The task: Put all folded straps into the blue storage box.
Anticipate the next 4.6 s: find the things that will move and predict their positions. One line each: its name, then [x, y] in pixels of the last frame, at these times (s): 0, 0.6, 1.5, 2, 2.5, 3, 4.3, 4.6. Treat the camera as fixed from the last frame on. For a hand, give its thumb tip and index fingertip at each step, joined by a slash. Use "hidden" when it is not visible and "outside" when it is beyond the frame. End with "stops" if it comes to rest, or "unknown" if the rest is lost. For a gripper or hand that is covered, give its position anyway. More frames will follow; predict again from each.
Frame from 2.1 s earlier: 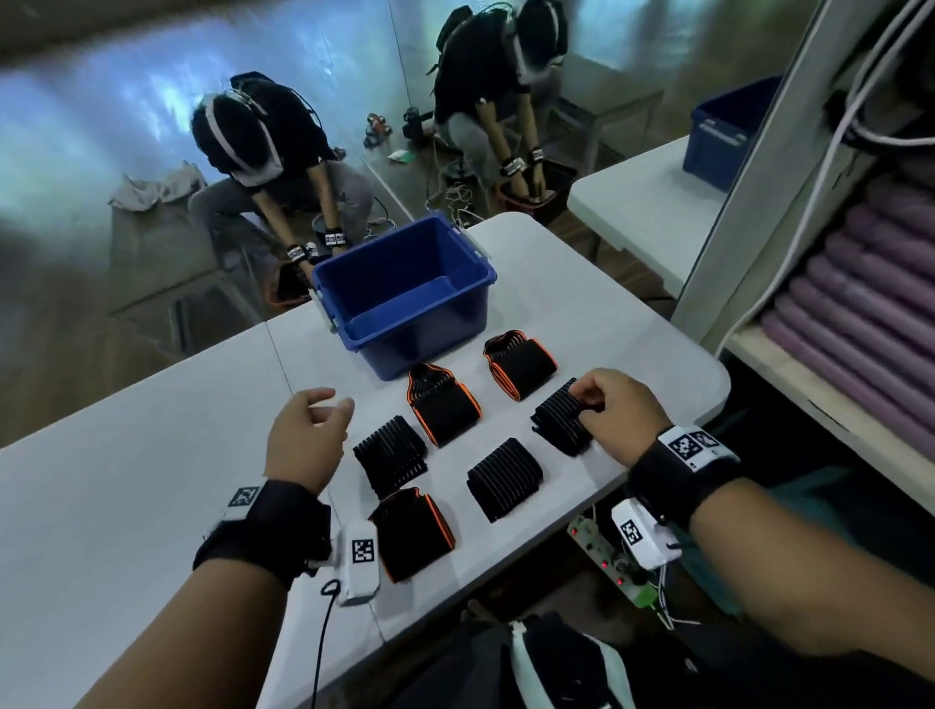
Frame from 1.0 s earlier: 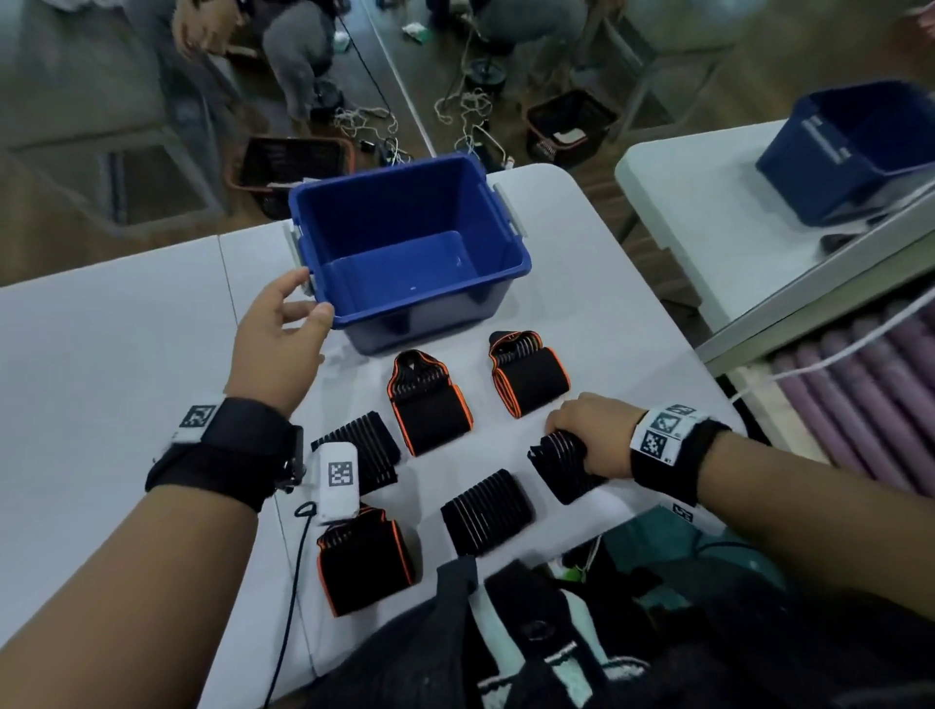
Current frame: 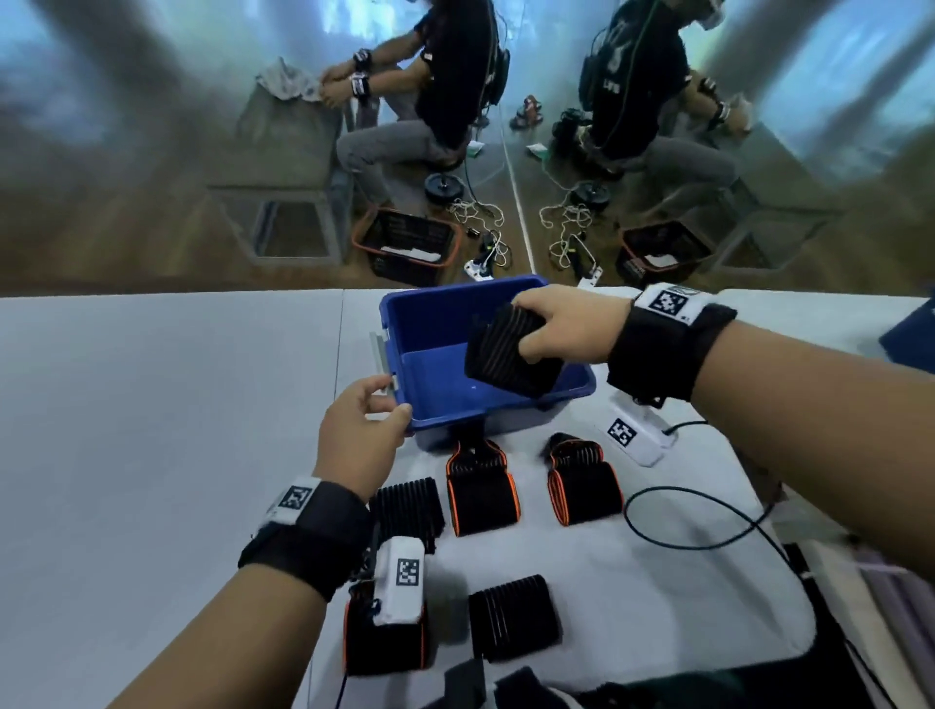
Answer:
black strap with grey stripes: [511, 352] [438, 394] [451, 416] stops
black strap with orange edges: [583, 484] [583, 484] [583, 484] [572, 488] [557, 468] [444, 344] [456, 387] [456, 387]
left hand: [404, 404]/[395, 376] [402, 409]/[390, 380] [401, 409]/[370, 368] stops
right hand: [520, 352]/[521, 337] [459, 397]/[445, 382] [561, 454]/[537, 427] [592, 511]/[554, 454] [573, 496]/[541, 444] [455, 360]/[441, 326] [480, 524]/[455, 437] [475, 524]/[452, 439]

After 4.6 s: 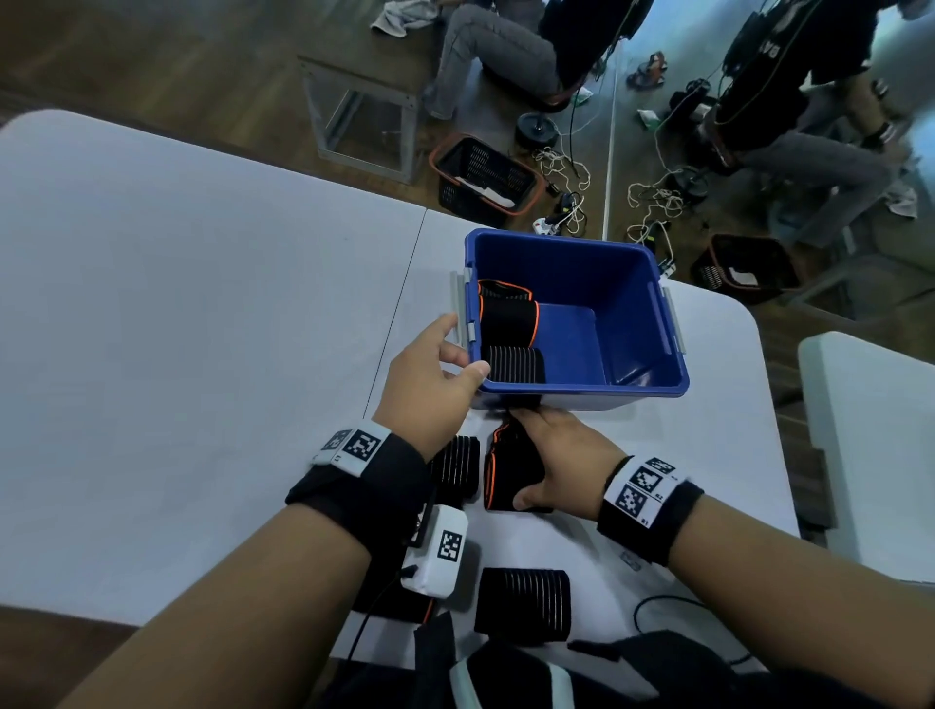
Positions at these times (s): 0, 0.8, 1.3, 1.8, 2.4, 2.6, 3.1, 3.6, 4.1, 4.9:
black strap with orange edges: [511, 468] [565, 435] [614, 397] [588, 408] stops
black strap with grey stripes: [523, 604] [523, 604] [523, 604] [523, 604] [523, 604] [523, 604] [511, 608] [595, 526] [615, 323] [586, 367]
blue storage box: [573, 319] [575, 318] [604, 364] [598, 365] [596, 364] [602, 368] [605, 374] [606, 372] [600, 371] [601, 366]
left hand: [480, 360]/[452, 308] [484, 364]/[454, 315] [496, 403]/[475, 348] [499, 401]/[474, 347] [510, 362]/[495, 318] [503, 368]/[492, 327] [498, 373]/[491, 337] [499, 375]/[490, 335] [497, 373]/[494, 333] [498, 369]/[492, 327]
right hand: [513, 502]/[509, 406] [562, 476]/[561, 410] [621, 415]/[615, 385] [590, 417]/[573, 389] [615, 424]/[612, 389] [558, 578]/[545, 517] [529, 647]/[507, 580] [593, 568]/[586, 503] [618, 350]/[612, 320] [584, 347]/[580, 349]

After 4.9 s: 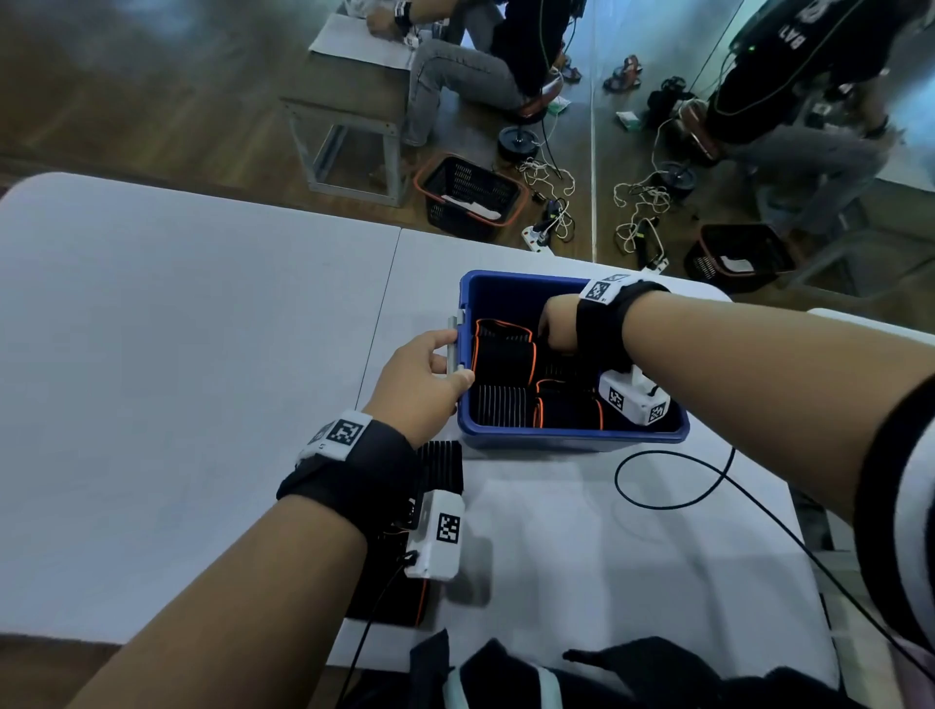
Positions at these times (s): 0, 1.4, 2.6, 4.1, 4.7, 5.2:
black strap with orange edges: [390, 595] [389, 581] [610, 390] [616, 400] stops
black strap with grey stripes: [440, 466] [440, 466] [440, 466] [440, 466] [442, 477] [449, 486]
left hand: [468, 371]/[460, 332] [474, 376]/[459, 342] [471, 378]/[470, 344] [468, 356]/[484, 323] [435, 456]/[437, 425] [429, 506]/[438, 469]
right hand: [558, 344]/[557, 347] [414, 631]/[404, 540] [642, 414]/[642, 363] [650, 389]/[675, 349] [663, 413]/[682, 363] [666, 417]/[680, 368]

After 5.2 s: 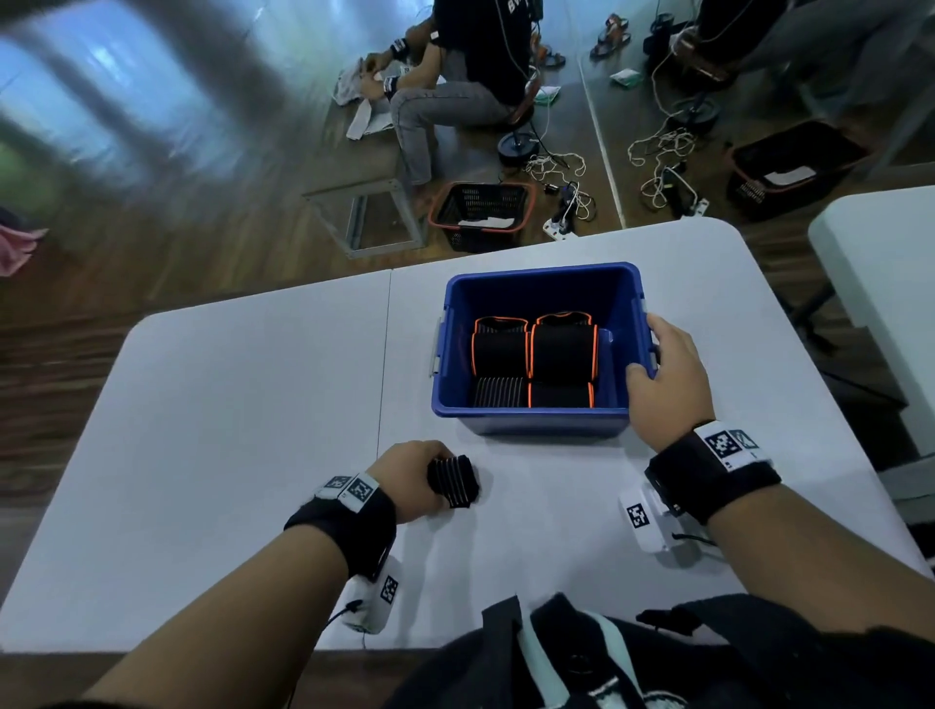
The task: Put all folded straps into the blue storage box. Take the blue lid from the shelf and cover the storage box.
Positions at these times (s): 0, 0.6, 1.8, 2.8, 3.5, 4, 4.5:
black strap with grey stripes: [453, 479] [424, 364] [498, 396] [495, 407] [495, 407] [495, 407] hidden
blue storage box: [544, 348] [542, 349] [550, 375] [540, 377] [552, 407] [533, 396] hidden
left hand: [444, 501]/[449, 468] [407, 383]/[431, 354] [493, 376]/[496, 376] [445, 377]/[430, 342] [459, 374]/[465, 334] [443, 373]/[449, 334] unknown
right hand: [640, 366]/[642, 315] [642, 371]/[641, 315] [651, 385]/[647, 330] [652, 386]/[635, 329] [665, 451]/[657, 390] [915, 570]/outside unknown

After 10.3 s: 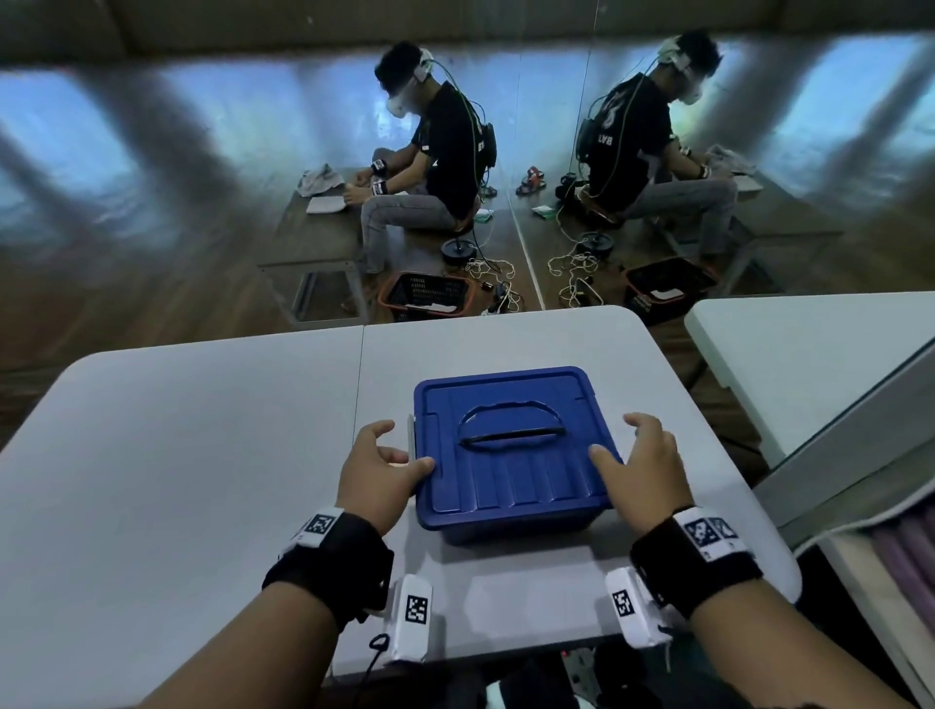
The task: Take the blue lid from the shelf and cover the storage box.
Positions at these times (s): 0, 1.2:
left hand: [429, 453]/[392, 423] [423, 451]/[409, 442]
right hand: [594, 448]/[624, 421] [585, 442]/[600, 430]

